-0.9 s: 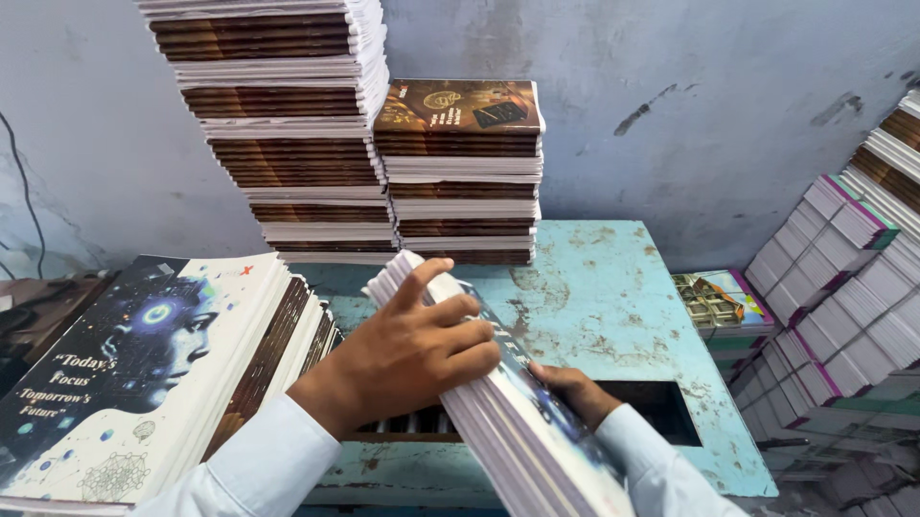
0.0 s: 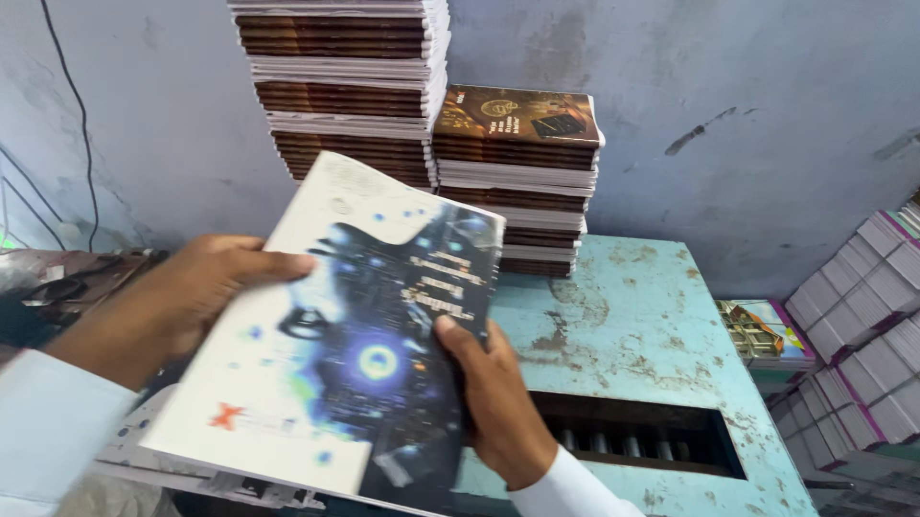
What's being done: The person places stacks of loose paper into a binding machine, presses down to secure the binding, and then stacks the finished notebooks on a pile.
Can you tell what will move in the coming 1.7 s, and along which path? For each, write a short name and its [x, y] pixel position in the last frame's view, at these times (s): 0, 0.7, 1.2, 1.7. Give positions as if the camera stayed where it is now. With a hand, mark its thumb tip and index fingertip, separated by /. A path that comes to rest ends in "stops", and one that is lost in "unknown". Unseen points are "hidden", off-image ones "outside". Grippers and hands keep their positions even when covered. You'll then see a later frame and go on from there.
bundle of notebooks with blue and white face cover: [345, 323] [171, 337] [179, 347] [178, 343]
left hand: [306, 266]/[306, 279] [146, 292]/[158, 344] [150, 312]/[159, 362] [181, 232]/[147, 235]
right hand: [443, 327]/[437, 324] [234, 340]/[270, 338] [235, 365]/[310, 361] [317, 381]/[326, 387]

